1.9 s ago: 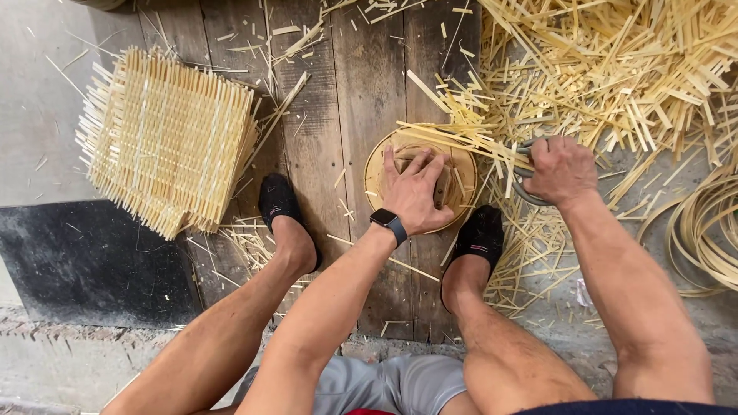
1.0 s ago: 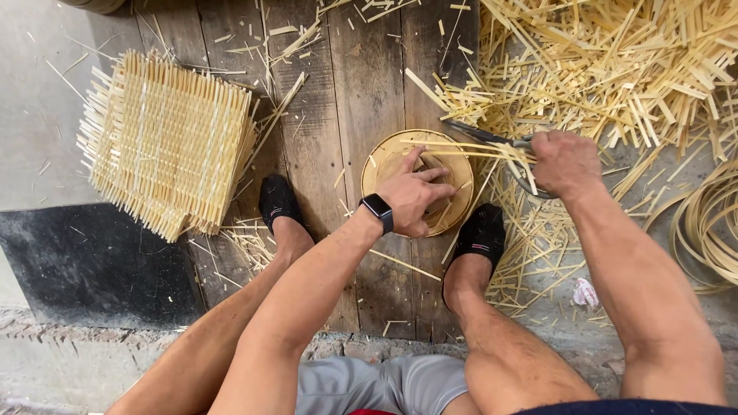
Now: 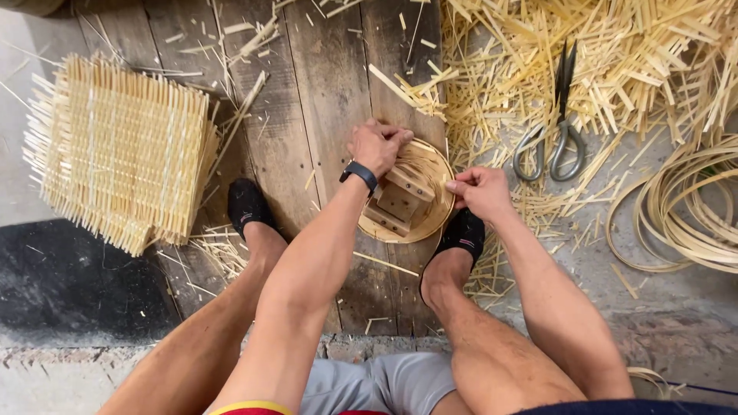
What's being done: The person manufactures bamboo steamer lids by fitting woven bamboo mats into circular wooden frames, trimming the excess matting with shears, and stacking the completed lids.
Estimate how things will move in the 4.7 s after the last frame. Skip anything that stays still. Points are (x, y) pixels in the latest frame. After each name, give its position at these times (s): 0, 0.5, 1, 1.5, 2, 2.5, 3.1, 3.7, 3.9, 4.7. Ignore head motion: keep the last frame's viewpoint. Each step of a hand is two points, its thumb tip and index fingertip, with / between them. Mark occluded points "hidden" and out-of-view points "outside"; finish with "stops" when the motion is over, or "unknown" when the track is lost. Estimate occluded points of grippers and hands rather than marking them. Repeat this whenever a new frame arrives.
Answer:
round wooden mold with block handle: (401, 193) (399, 200) (410, 188) (410, 174) (409, 187) (398, 197) (545, 167) (545, 183) stops
round woven bamboo lid: (401, 191) (399, 200) (409, 191) (409, 174) (405, 187) (400, 195) (379, 155) (388, 22) outside outside
left hand: (412, 133)/(403, 131) (350, 186)/(346, 181) (354, 195)/(357, 194) (384, 215)/(381, 204) (372, 199)/(366, 170) (342, 172)/(359, 175) (344, 197)/(338, 184) (325, 102)/(340, 88) outside outside
right hand: (450, 181)/(455, 181) (446, 209)/(452, 202) (455, 213)/(449, 207) (444, 208)/(448, 205) (400, 222)/(426, 156) (380, 232)/(387, 176) (516, 181)/(584, 143) (521, 192)/(587, 158) (518, 192)/(585, 156) (524, 188)/(596, 154)

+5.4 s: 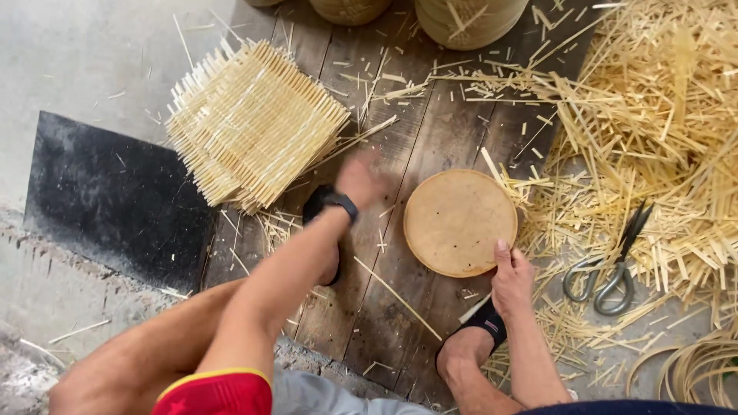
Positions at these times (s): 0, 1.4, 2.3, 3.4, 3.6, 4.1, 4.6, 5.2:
woven bamboo mat for a lid: (259, 121) (256, 117) (235, 98) (467, 220) (467, 218) (487, 207) (458, 196) (477, 209)
left hand: (381, 178)/(373, 153) (254, 163)/(257, 151) (226, 100)/(219, 94) (414, 206)/(400, 192) (416, 205)/(406, 194) (442, 252)/(484, 212) (427, 250)/(469, 220) (463, 254)/(493, 213)
right hand: (502, 245)/(491, 246) (506, 259)/(493, 258) (512, 259)/(496, 258) (512, 250)/(519, 247) (512, 251)/(519, 250) (525, 245)/(533, 243) (652, 280)/(673, 281) outside

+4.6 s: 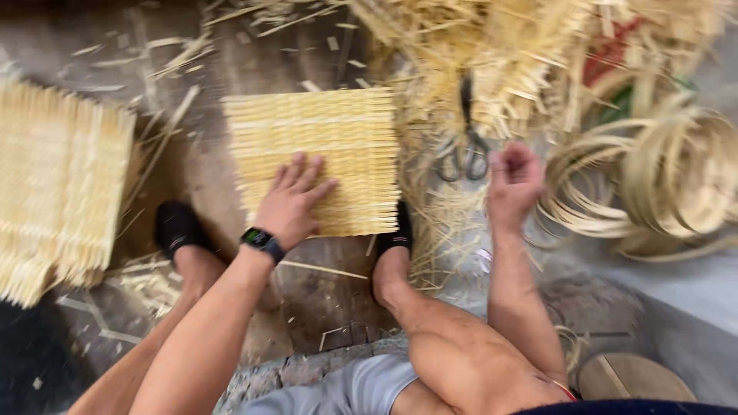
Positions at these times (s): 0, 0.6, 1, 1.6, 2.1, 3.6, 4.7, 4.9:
woven bamboo mat for a lid: (314, 161) (335, 167) (330, 175) (330, 175) (330, 175) (330, 175) (340, 144) (327, 156)
thin bamboo hoop: hidden outside (397, 174) (362, 189) (342, 178) (338, 172) (342, 157) (335, 158)
left hand: (314, 227)/(337, 179) (345, 215)/(352, 162) (319, 126)/(341, 137) (290, 145)/(295, 168) (281, 171)/(277, 169) (281, 170)/(273, 168) (326, 96)/(327, 90) (325, 93)/(325, 94)
right hand: (500, 158)/(514, 151) (686, 237)/(688, 230) (488, 144)/(465, 151) (429, 164)/(420, 172) (399, 172)/(407, 163) (393, 167)/(401, 161) (320, 193)/(307, 159) (341, 102)/(337, 88)

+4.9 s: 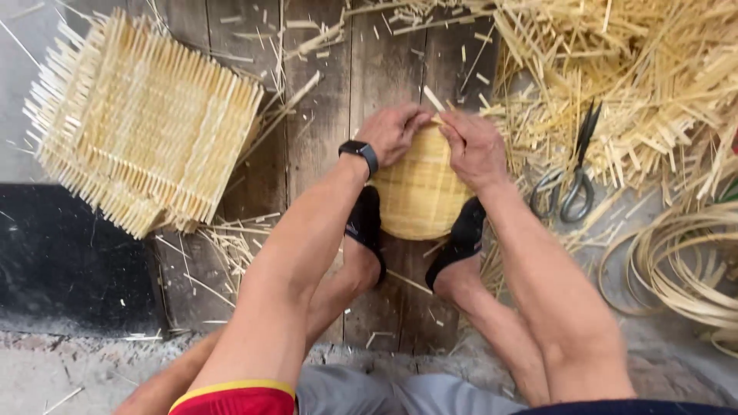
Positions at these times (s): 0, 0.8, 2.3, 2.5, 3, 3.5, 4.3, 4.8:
large metal shears: (575, 167) (575, 167) (547, 231) (486, 227) (507, 237) (495, 209) (486, 201) (487, 203)
round wooden mold with block handle: hidden hidden (413, 215) (414, 207) (410, 201) (425, 205) (420, 210) (419, 210)
woven bamboo mat for a lid: (421, 182) (423, 198) (420, 218) (420, 211) (415, 206) (430, 210) stops
thin bamboo hoop: (421, 181) (421, 196) hidden hidden hidden hidden hidden hidden
left hand: (425, 115)/(422, 114) (427, 129)/(408, 138) (425, 232)/(407, 170) (424, 232)/(410, 167) (433, 222)/(405, 165) (436, 234)/(433, 175) (433, 235)/(418, 171) (423, 239)/(423, 175)
right hand: (443, 130)/(444, 115) (459, 142)/(455, 158) (519, 250)/(525, 247) (472, 241)/(474, 243) (494, 249)/(511, 251) (501, 227)/(524, 220) (501, 211)/(517, 213) (494, 213)/(518, 210)

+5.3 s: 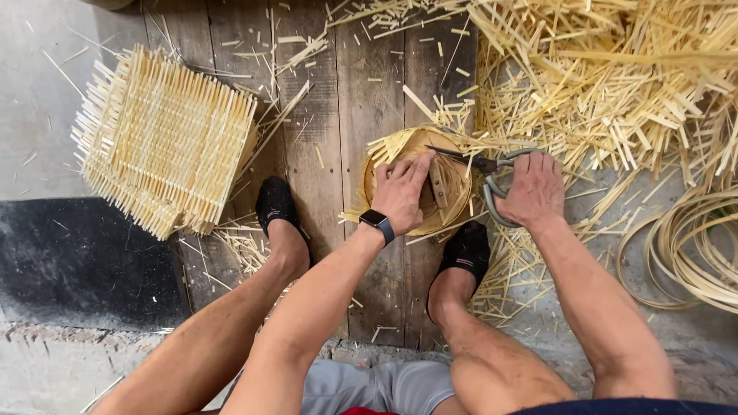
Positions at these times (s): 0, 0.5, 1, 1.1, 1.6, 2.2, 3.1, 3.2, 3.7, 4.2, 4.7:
large metal shears: (487, 167) (475, 161) (475, 162) (489, 169) (495, 170) (499, 161) (492, 158) (485, 151) (494, 162) (581, 189) (550, 224)
left hand: (412, 212)/(427, 151) (447, 211)/(435, 159) (427, 218)/(443, 171) (427, 218)/(442, 168) (428, 213)/(416, 148) (423, 208)/(418, 140) (442, 214)/(446, 157) (443, 218)/(448, 163) (430, 226)/(454, 183) (454, 181)/(459, 168) (407, 154)/(378, 127)
right hand: (491, 186)/(520, 171) (490, 187)/(517, 166) (505, 177)/(519, 166) (511, 186)/(527, 174) (509, 184)/(526, 180) (519, 175)/(532, 165) (497, 179)/(528, 162) (495, 175)/(521, 158) (501, 177)/(531, 167) (553, 197)/(576, 215) (535, 227)/(543, 230)

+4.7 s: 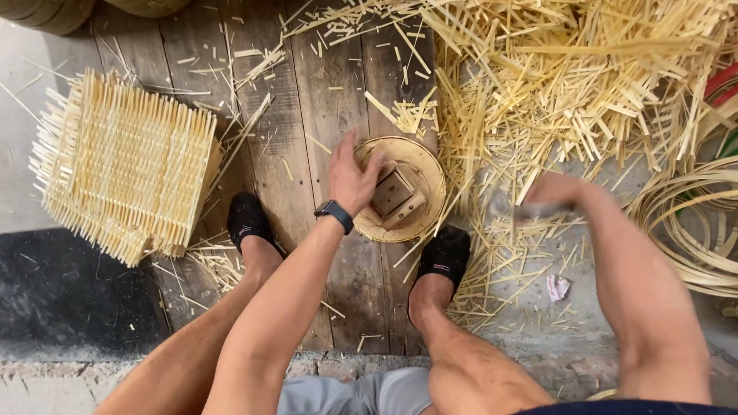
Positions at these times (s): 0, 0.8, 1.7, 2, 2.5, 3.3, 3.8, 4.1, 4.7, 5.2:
large metal shears: (533, 211) (543, 124) stops
round wooden mold with block handle: (394, 189) (402, 194) (406, 193) (405, 178) (401, 164) (385, 201) (380, 208) (457, 180) (531, 206) (528, 209)
woven bamboo mat for a lid: (394, 189) (402, 193) (406, 193) (405, 179) (401, 164) (391, 199) (388, 205) (389, 193) (417, 169) outside
left hand: (381, 151)/(350, 125) (418, 141)/(411, 138) (363, 171)/(354, 167) (363, 199)/(372, 197) (367, 195)/(372, 193) (334, 174)/(353, 178) (337, 171)/(350, 177) (324, 160)/(332, 158) (374, 223)/(395, 204) outside
right hand: (522, 213)/(532, 215) (448, 177)/(451, 175) (454, 202)/(453, 200) (447, 209)/(441, 208) (437, 194)/(437, 194) (366, 229)/(371, 181) (368, 233)/(379, 180) (451, 207)/(487, 157) (508, 206)/(574, 189) (503, 214)/(572, 191)

